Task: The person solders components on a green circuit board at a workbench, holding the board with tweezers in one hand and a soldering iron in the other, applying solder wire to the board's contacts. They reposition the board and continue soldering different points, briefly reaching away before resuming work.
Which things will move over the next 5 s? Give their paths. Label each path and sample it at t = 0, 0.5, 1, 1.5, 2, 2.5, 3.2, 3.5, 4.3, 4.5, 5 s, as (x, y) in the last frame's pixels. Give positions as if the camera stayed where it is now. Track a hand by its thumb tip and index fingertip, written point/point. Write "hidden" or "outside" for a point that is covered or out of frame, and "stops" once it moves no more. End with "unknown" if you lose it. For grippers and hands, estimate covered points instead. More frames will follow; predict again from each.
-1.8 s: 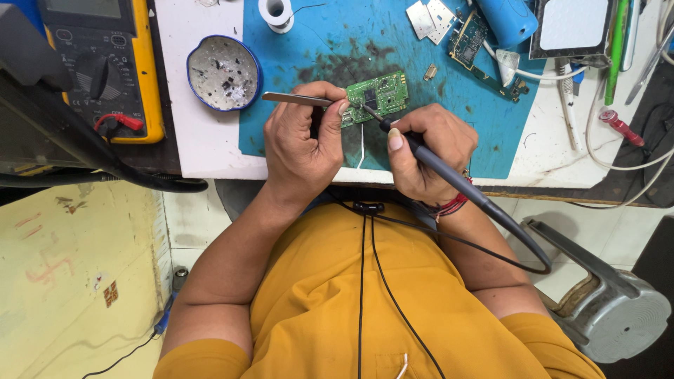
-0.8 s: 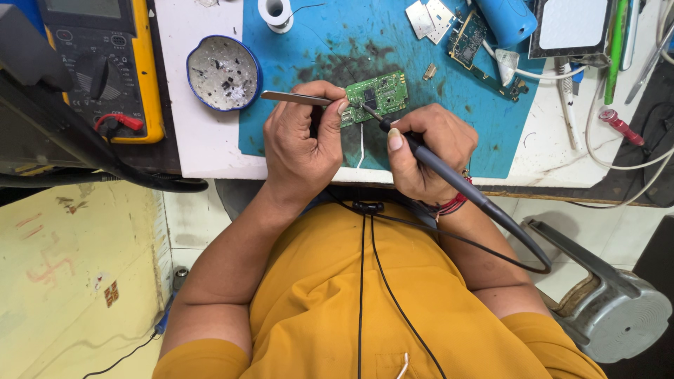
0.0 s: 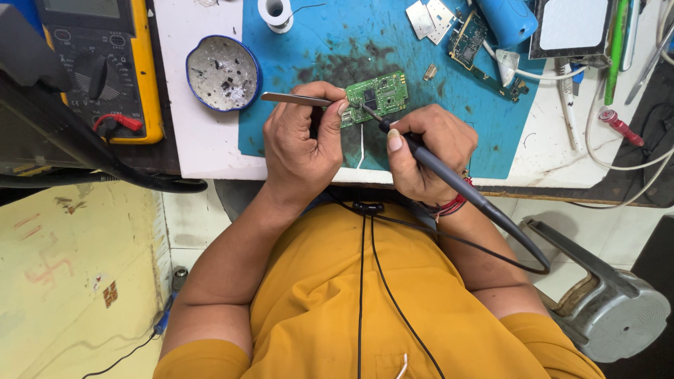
green circuit board: (374, 98) (374, 98) (374, 98) (374, 97) (374, 98) (371, 99) (363, 93) (358, 94) stops
soldering iron: (431, 160) (430, 161) (430, 160) (429, 161) (427, 161) (419, 147) (402, 127) (418, 133) (435, 159) stops
right hand: (393, 129)/(403, 131) (392, 129)/(402, 130) (392, 129)/(402, 131) (391, 130)/(401, 130) (391, 130)/(400, 130) (393, 114)/(395, 95) (364, 117)/(394, 81) (393, 112)/(423, 86) (388, 125)/(393, 120) stops

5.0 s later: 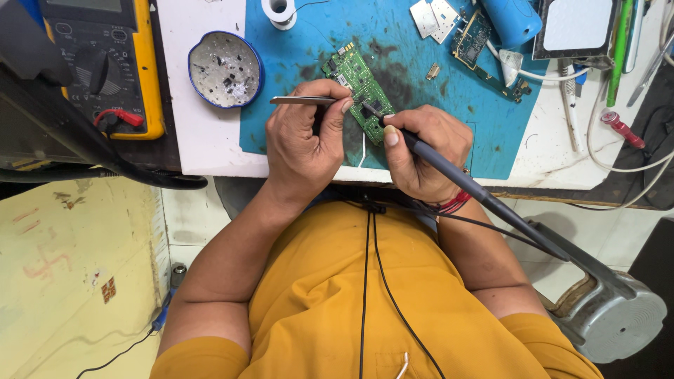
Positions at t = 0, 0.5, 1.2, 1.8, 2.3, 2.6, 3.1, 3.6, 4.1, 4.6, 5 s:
soldering iron: (435, 158) (434, 159) (434, 159) (433, 160) (430, 161) (430, 161) (433, 159) (405, 143) (424, 148) (461, 152) (453, 151)
right hand: (387, 123)/(393, 120) (387, 124)/(394, 122) (388, 123)/(395, 122) (387, 123)/(394, 122) (386, 124)/(393, 122) (386, 124)/(393, 122) (390, 123)/(395, 121) (392, 106)/(396, 87) (402, 117)/(423, 87) (410, 115)/(412, 117) (398, 114)/(403, 112)

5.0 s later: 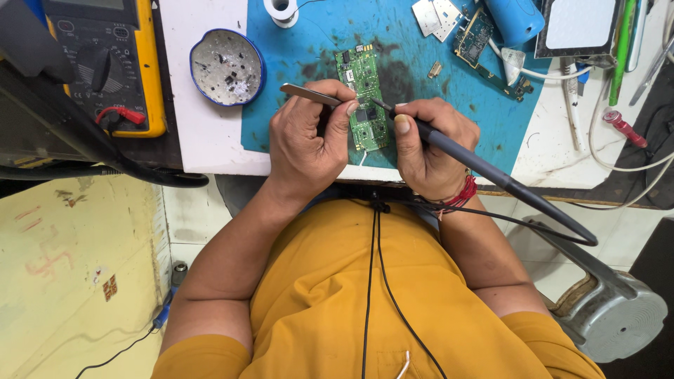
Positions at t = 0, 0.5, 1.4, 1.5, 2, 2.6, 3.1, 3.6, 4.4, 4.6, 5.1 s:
green circuit board: (362, 98) (362, 98) (362, 97) (357, 101) (343, 98) (358, 96) stops
metal tweezers: (318, 97) (318, 97) (282, 102) (269, 113) (276, 300) (454, 372) hidden hidden (252, 160) (160, 133) (176, 110)
soldering iron: (455, 149) (451, 149) (399, 157) (395, 169) (371, 130) (378, 124) (382, 121) (385, 120) (381, 128) (404, 138) (407, 139)
left hand: (352, 100)/(348, 96) (352, 100)/(347, 96) (324, 97)/(314, 85) (305, 106)/(291, 94) (330, 288)/(343, 270) outside outside outside (279, 145)/(269, 130) (208, 105)/(194, 94) (213, 82)/(207, 83)
right hand: (400, 112)/(405, 111) (395, 112)/(401, 109) (385, 133)/(387, 113) (385, 139)/(380, 117) (372, 127)/(347, 91) (347, 114)/(372, 69) (355, 109)/(378, 72) (357, 114)/(375, 70) (356, 116)/(371, 74) (366, 120)/(381, 75) (367, 120)/(384, 76)

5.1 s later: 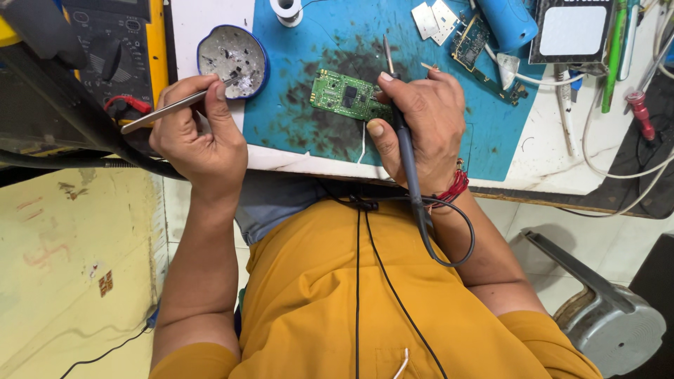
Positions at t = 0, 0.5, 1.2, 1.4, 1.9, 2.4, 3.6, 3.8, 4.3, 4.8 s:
metal tweezers: (181, 104) (171, 106) (155, 118) (223, 117) (299, 94) (307, 92) stops
soldering iron: (404, 140) (403, 141) (414, 135) (421, 135) (455, 160) (444, 161) (437, 161) stops
left hand: (218, 79)/(213, 80) (209, 80)/(206, 78) (203, 90)/(199, 87) (265, 102)/(261, 97) (344, 96)/(335, 89) (348, 96)/(340, 92) stops
right hand: (366, 120)/(384, 78) (364, 122)/(384, 79) (384, 114)/(409, 76) (396, 100)/(415, 79) (416, 131)/(424, 127) (398, 130)/(405, 127) (391, 129)/(399, 127) stops

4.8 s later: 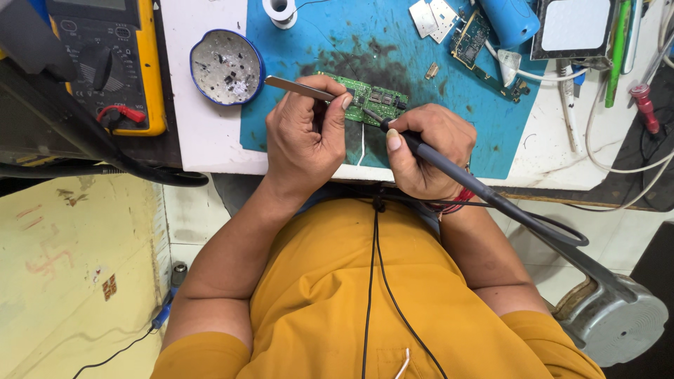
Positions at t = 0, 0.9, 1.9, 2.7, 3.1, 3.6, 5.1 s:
soldering iron: (437, 159) (436, 160) (434, 160) (397, 131) (402, 130) (447, 157) (441, 157)
right hand: (391, 128)/(399, 127) (391, 131)/(398, 127) (389, 132)/(397, 129) (379, 121)/(387, 83) (370, 116)/(404, 78) (400, 125)/(407, 124) (392, 125)/(401, 124)

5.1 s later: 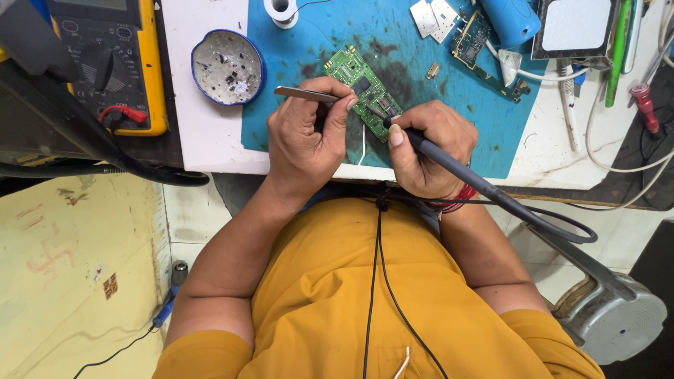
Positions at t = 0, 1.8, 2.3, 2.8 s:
green circuit board: (365, 94) hidden hidden (359, 106)
metal tweezers: (314, 96) (243, 156) (244, 156) (237, 150)
left hand: (352, 95)/(346, 92) (271, 150)/(261, 142) (271, 150)/(261, 142) (267, 144)/(256, 135)

